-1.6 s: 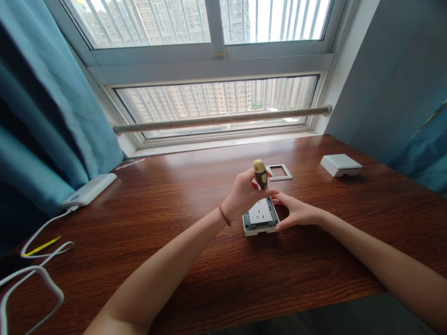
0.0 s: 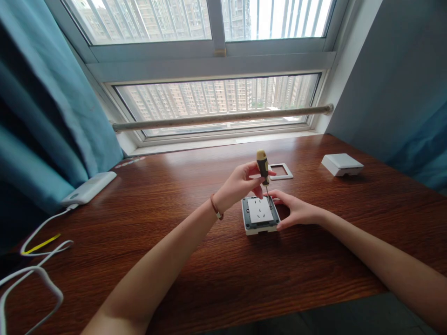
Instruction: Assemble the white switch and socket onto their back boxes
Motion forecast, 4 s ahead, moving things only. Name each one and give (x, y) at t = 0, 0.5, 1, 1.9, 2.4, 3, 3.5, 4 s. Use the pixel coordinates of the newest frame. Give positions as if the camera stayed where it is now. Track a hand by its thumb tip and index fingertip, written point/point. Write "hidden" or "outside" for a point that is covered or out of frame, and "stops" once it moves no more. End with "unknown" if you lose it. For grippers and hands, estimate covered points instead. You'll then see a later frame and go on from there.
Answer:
yellow and black screwdriver: (264, 172) (259, 175) (267, 174) (257, 171) (279, 209) (303, 178) (309, 178) (319, 178)
left hand: (273, 178)/(274, 171) (276, 184)/(264, 181) (276, 186)/(277, 172) (272, 180)/(266, 164) (274, 199)/(286, 191) (268, 233)/(271, 195) (256, 230)/(244, 191) (257, 229)/(246, 193)
right hand: (279, 231)/(263, 197) (279, 231)/(263, 196) (279, 231)/(264, 197) (279, 232)/(263, 195) (279, 203)/(271, 194) (301, 179)/(303, 178) (309, 181)/(309, 180) (317, 181)/(317, 179)

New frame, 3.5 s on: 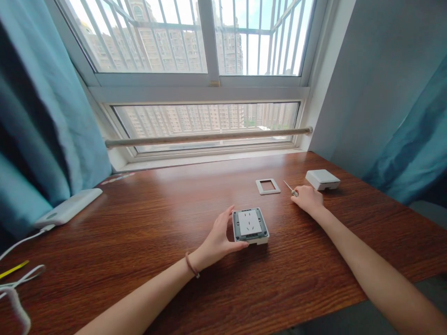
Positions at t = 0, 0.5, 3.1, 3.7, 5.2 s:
yellow and black screwdriver: (295, 193) (303, 193) (315, 204) stops
white square cover frame: (267, 186) (267, 186) (267, 186) (267, 188) (241, 208)
left hand: (245, 246)/(235, 207) (246, 245)/(236, 209) (242, 235)/(233, 208) (228, 216)/(230, 206) (235, 229)/(222, 198)
right hand: (295, 195)/(296, 195) (302, 196)/(302, 194) (272, 177)/(275, 163) (265, 196)/(270, 174) (241, 230)/(248, 187)

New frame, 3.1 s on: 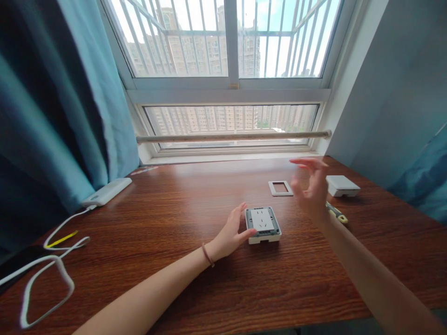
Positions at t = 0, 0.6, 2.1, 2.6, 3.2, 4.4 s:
white square cover frame: (281, 188) (279, 189) (255, 206) (259, 211) (261, 219) (263, 221)
left hand: (254, 231)/(246, 205) (241, 211)/(243, 202) (248, 224)/(237, 194) (249, 230)/(244, 199) (255, 240)/(250, 209) (255, 241)/(252, 208)
right hand: (286, 178)/(290, 164) (277, 197)/(283, 176) (253, 226)/(262, 186) (271, 231)/(268, 188) (277, 242)/(265, 200) (279, 238)/(266, 199)

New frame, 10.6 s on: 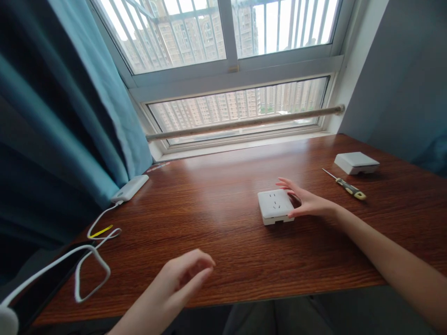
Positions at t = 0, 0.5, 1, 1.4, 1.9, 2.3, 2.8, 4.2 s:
white socket with back box: (276, 207) (275, 206) (277, 206) (298, 196) (398, 184) (399, 183) (393, 183) (391, 184)
white square cover frame: (276, 203) (274, 203) (275, 203) (293, 193) (389, 181) (393, 181) (390, 182) (388, 183)
left hand: (212, 273)/(215, 274) (262, 225)/(268, 204) (270, 225)/(260, 192) (290, 214)/(273, 186) (392, 203)/(377, 181) (410, 196)/(381, 179) (421, 202)/(375, 181) (354, 175)/(347, 163)
right hand: (289, 217)/(279, 179) (293, 218)/(281, 180) (292, 222)/(282, 181) (318, 211)/(313, 169) (430, 196)/(423, 166) (425, 194)/(410, 168) (419, 192)/(406, 166) (400, 161)/(394, 160)

